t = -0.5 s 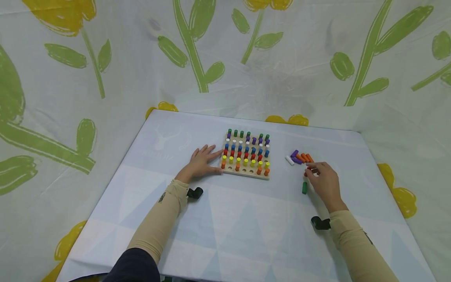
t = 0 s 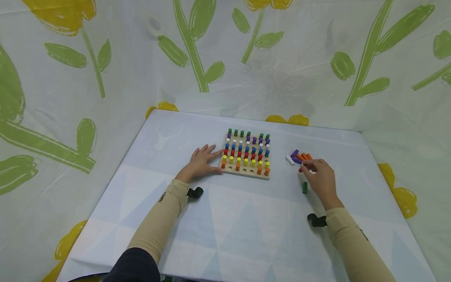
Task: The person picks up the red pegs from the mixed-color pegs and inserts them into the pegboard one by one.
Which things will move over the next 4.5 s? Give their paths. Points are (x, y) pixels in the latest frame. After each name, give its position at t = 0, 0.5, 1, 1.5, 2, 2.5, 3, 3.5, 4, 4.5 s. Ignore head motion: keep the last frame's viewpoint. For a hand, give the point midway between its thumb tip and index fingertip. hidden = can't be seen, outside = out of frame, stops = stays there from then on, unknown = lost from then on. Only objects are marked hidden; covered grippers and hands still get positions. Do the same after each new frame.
red wooden peg: (301, 170) (294, 165) (289, 163) (284, 161) (277, 160) (271, 160) (268, 159) stops
right hand: (302, 166) (296, 161) (290, 159) (285, 157) (278, 156) (272, 156) (268, 156) (266, 157) (265, 156) (269, 156)

